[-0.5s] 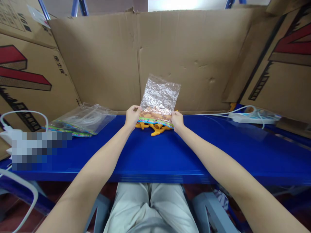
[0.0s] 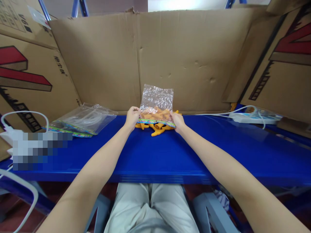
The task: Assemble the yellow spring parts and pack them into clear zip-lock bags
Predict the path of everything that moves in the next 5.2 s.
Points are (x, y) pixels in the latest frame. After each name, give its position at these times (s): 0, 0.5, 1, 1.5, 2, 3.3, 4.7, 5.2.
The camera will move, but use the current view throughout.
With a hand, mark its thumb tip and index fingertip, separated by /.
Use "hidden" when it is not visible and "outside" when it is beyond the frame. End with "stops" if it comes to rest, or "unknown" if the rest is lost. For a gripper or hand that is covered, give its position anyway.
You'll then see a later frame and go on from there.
clear zip-lock bag with colorful strip: (157, 107) (155, 109) (149, 109) (155, 109) (158, 92) (82, 116) stops
left hand: (141, 111)/(140, 111) (140, 108)/(138, 110) (134, 105)/(134, 108) (138, 108)/(133, 99) (149, 112)/(159, 107) (106, 125)/(106, 122) (108, 119)/(95, 113) (104, 119)/(95, 114)
right hand: (169, 110)/(170, 115) (167, 109)/(167, 113) (164, 109)/(162, 107) (170, 107)/(168, 106) (172, 104)/(169, 102) (158, 123)/(155, 122) (162, 120)/(158, 121) (157, 100)/(158, 98)

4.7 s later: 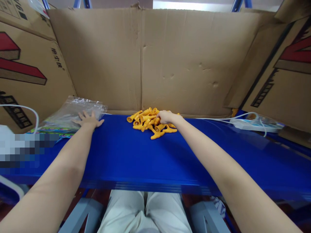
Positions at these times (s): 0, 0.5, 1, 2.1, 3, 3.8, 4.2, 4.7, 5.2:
yellow T-handle with metal spiral: hidden (158, 98) hidden (152, 97) (145, 105) (143, 103) (144, 97) (142, 99) (137, 103)
yellow bell-shaped cap: hidden (165, 98) hidden (159, 98) (157, 104) (156, 101) (159, 101) (157, 100) (151, 99)
left hand: (106, 118)/(92, 111) (101, 118)/(92, 112) (105, 118)/(99, 110) (155, 103)/(157, 98) (145, 112)/(146, 109) (143, 110)/(144, 108) (144, 103)/(146, 92) (142, 105)/(143, 95) (139, 106)/(139, 104)
right hand: (162, 123)/(158, 123) (158, 101)/(159, 99) unknown

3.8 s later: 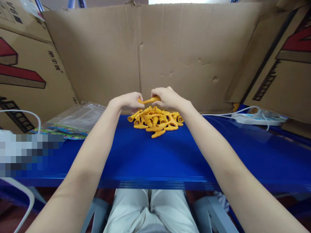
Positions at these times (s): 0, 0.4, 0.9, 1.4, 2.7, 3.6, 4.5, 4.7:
yellow T-handle with metal spiral: (143, 102) (144, 96) (142, 98) (137, 102) (140, 105) (136, 103) (121, 115) (119, 115)
yellow bell-shaped cap: (155, 99) (158, 99) (157, 98) (150, 98) (156, 103) (160, 99) (190, 114) (188, 114)
left hand: (143, 109)/(144, 107) (144, 102)/(146, 91) (142, 104)/(142, 94) (139, 105)/(139, 104) (141, 109)/(140, 108) (132, 107)/(136, 105) (120, 121)/(124, 120) (120, 121)/(124, 118)
right hand: (154, 103)/(153, 100) (155, 103)/(155, 102) (154, 101)/(153, 100) (152, 98)/(150, 97) (155, 108)/(154, 105) (158, 103)/(158, 100) (188, 118)/(191, 116) (187, 118)/(189, 116)

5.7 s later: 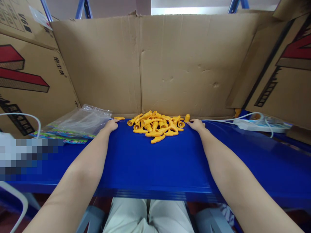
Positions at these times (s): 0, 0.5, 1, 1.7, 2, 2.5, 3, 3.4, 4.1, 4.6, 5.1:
yellow T-handle with metal spiral: (118, 119) (117, 119) (115, 119) (114, 119) stops
yellow T-handle with metal spiral: hidden hidden hidden hidden hidden hidden hidden hidden (160, 104) (142, 109) (141, 110)
yellow bell-shaped cap: (181, 124) (181, 124) (181, 124) (181, 124) (181, 124) (181, 124) (181, 124) (182, 123) (171, 101) (156, 111) (156, 108)
left hand: (116, 125)/(121, 120) (115, 125)/(118, 120) (112, 124)/(115, 121) (112, 127)/(115, 121) (111, 126)/(114, 121) (111, 125)/(113, 121) (112, 126)/(115, 121) (119, 119)/(124, 114) (143, 114)/(144, 102) (142, 113)/(143, 106) (142, 113)/(143, 107)
right hand: (187, 122)/(189, 121) (187, 122)/(189, 121) (187, 122)/(189, 121) (188, 122)/(189, 121) (188, 122)/(189, 121) (188, 122)/(189, 122) (180, 119)/(183, 124) (177, 122)/(181, 123) (168, 102)/(169, 101) (153, 114)/(155, 117) (155, 114)/(154, 108)

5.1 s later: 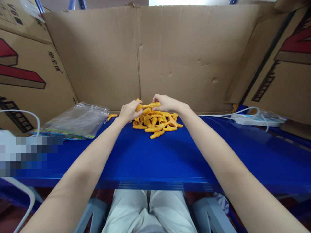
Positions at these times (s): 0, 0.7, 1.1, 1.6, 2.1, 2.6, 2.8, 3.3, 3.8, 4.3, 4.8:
yellow T-handle with metal spiral: (140, 106) (140, 108) (134, 105) (117, 106) (114, 106) (116, 113) (116, 114) (117, 114) (121, 116) stops
yellow bell-shaped cap: (155, 104) (156, 108) (163, 103) (192, 106) (191, 114) stops
left hand: (141, 109)/(142, 103) (141, 111)/(142, 105) (135, 109)/(136, 104) (117, 108)/(121, 106) (117, 114)/(119, 108) (115, 122)/(118, 116) (116, 123)/(119, 117) (115, 122)/(119, 118) (118, 122)/(122, 118) (121, 117)/(125, 116) (131, 111)/(136, 110)
right hand: (154, 109)/(153, 104) (152, 111)/(154, 112) (162, 107)/(163, 104) (190, 108)/(191, 107) (191, 118)/(192, 115) (188, 119)/(189, 119) (189, 119)/(189, 120) (190, 119)/(189, 119) (191, 119)/(189, 119) (178, 114)/(179, 116) (171, 114)/(175, 114)

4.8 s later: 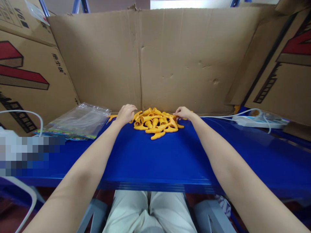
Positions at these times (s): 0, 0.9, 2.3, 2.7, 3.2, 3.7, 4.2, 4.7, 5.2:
yellow T-handle with metal spiral: (175, 115) (147, 104) (147, 106) (146, 110) (145, 109) (146, 110) (145, 111) (142, 107) (124, 109)
yellow bell-shaped cap: hidden (153, 101) (158, 102) (159, 110) (159, 108) (159, 109) (158, 108) (152, 105) (183, 103)
left hand: (132, 112)/(137, 111) (149, 108)/(149, 106) (149, 109)/(150, 105) (147, 114)/(148, 108) (147, 113)/(147, 105) (147, 114)/(148, 104) (147, 113)/(147, 109) (143, 109)/(144, 107) (123, 112)/(126, 109)
right hand: (172, 115)/(176, 115) (146, 103)/(149, 100) (162, 103)/(158, 101) (158, 114)/(158, 111) (158, 112)/(157, 107) (158, 111)/(157, 110) (159, 112)/(156, 107) (156, 104)/(151, 104) (182, 104)/(183, 102)

